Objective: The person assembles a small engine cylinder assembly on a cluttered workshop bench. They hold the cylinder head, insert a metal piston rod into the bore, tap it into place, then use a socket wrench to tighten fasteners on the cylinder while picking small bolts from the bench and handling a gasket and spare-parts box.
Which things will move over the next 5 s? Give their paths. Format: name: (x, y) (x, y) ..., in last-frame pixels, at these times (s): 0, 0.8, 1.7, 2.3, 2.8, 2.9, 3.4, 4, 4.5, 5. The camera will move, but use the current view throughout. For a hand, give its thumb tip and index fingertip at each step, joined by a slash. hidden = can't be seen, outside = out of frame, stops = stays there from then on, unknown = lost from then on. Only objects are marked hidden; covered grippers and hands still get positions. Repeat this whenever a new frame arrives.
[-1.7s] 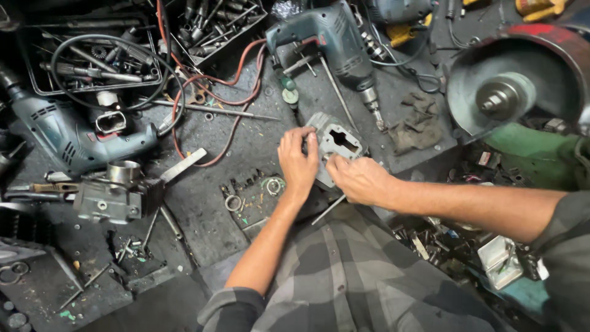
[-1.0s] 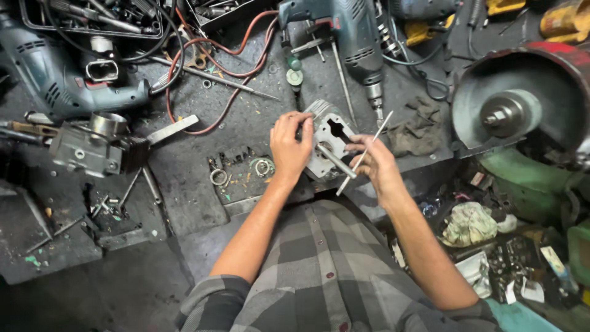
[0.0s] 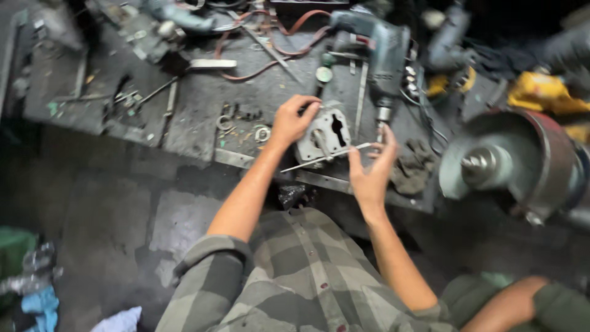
silver finned cylinder head: (324, 132) (327, 129) (332, 129) (301, 128) (314, 127) (316, 128) (320, 129) (330, 135) stops
steel T-handle wrench: (326, 153) (340, 145) (349, 144) (344, 145) (330, 142) (327, 141) (328, 143) (326, 173) (330, 181) (327, 157)
grey cylinder block with black fins: (152, 39) (152, 39) (165, 36) (150, 40) stops
left hand: (319, 103)/(319, 99) (235, 47)/(226, 32) (200, 75)/(133, 29) (251, 116)/(242, 103) (297, 149)/(293, 134) (299, 150)/(294, 139) (283, 114)/(282, 106) (312, 120)/(321, 112) (314, 127)/(323, 117) (318, 119)/(324, 113)
right hand: (353, 150)/(383, 126) (331, 151)/(330, 127) (344, 155)/(340, 126) (330, 158)/(335, 128) (321, 150)/(327, 137) (314, 148)/(326, 133) (321, 153)/(332, 135) (322, 181)/(330, 154) (330, 163)/(316, 164) (356, 153)/(382, 133)

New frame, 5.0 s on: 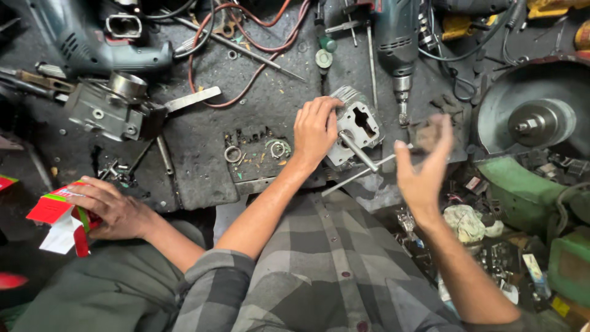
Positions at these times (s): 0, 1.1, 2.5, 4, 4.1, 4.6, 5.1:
right hand: (399, 149)/(424, 120) (387, 142)/(372, 146) (370, 202)/(352, 183) (393, 158)/(391, 155) (423, 160)/(426, 152) (362, 188)/(358, 175) (361, 194)/(355, 185)

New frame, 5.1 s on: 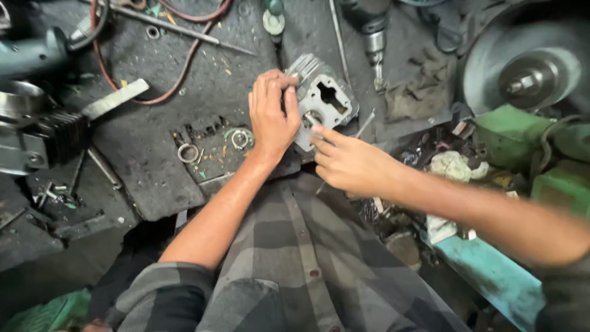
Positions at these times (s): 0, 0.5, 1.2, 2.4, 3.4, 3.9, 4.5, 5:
silver finned cylinder head: (321, 101) (320, 99) (320, 101) (321, 102) (321, 101) (317, 100) (313, 104) (303, 103)
steel T-handle wrench: (334, 143) (321, 127) (328, 136) (320, 122) (331, 143) (332, 143) (443, 133) (443, 72)
left hand: (291, 89)/(292, 81) (291, 95)/(293, 85) (292, 95)/(293, 86) (292, 98)/(294, 88) (292, 96)/(294, 87) (289, 92)/(291, 84) (282, 80)/(284, 73) (307, 152)/(265, 114)
right hand: (337, 178)/(329, 168) (344, 150)/(348, 143) (342, 183)/(319, 182) (353, 133)/(364, 136) (339, 188)/(341, 181) (349, 130)/(350, 120) (400, 145)/(399, 152) (404, 73)/(408, 57)

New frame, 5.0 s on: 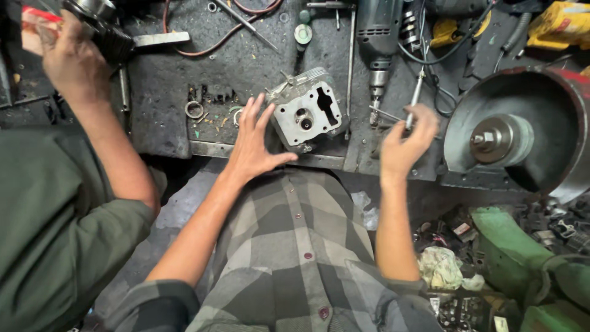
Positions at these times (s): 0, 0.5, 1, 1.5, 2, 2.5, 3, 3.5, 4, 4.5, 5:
silver finned cylinder head: (306, 111) (310, 112) (318, 116) (310, 119) (291, 96) (282, 106) (282, 106) (262, 97) (255, 94) stops
dirty grey-brown rag: (415, 148) (415, 148) (415, 148) (415, 148) (415, 148) (415, 148) (441, 153) (360, 148) (277, 128) (289, 124) (274, 131)
left hand: (295, 157)/(271, 104) (298, 153)/(284, 99) (286, 148)/(271, 85) (279, 156)/(268, 93) (293, 151)/(257, 100) (267, 137)/(235, 111) (269, 148)/(251, 77) (280, 139)/(225, 93) (272, 145)/(228, 93) (268, 146)/(228, 94) (266, 145)/(228, 92)
right hand: (400, 122)/(406, 108) (337, 116)/(345, 95) (382, 101)/(374, 82) (360, 113)/(360, 85) (328, 97)/(330, 73) (376, 146)/(380, 130) (456, 162)/(462, 160) (373, 123)/(366, 120) (282, 123)/(265, 109) (296, 94)/(290, 95) (276, 104)/(274, 98)

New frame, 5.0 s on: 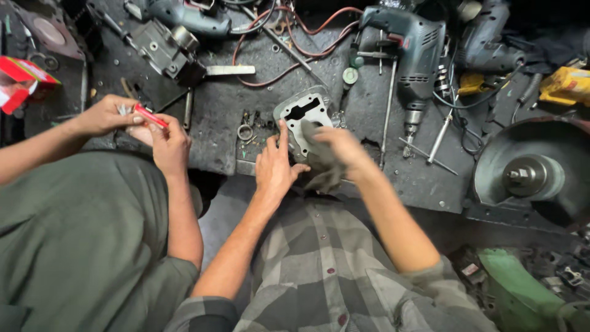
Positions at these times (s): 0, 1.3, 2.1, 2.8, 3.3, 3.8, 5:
silver finned cylinder head: (307, 124) (312, 129) (331, 145) (325, 147) (339, 140) stops
dirty grey-brown rag: (322, 157) (321, 151) (421, 101) stops
left hand: (304, 170)/(280, 120) (176, 86)/(225, 55) (120, 47)/(170, 17) (101, 31)/(135, 2) (125, 43)/(147, 24) (260, 124)/(251, 114) (270, 149)/(265, 141)
right hand: (322, 133)/(317, 128) (309, 129)/(303, 127) (329, 137)/(352, 109) (328, 132)/(328, 117) (143, 35)/outside (252, 67)/(228, 21) (363, 97)/(374, 63)

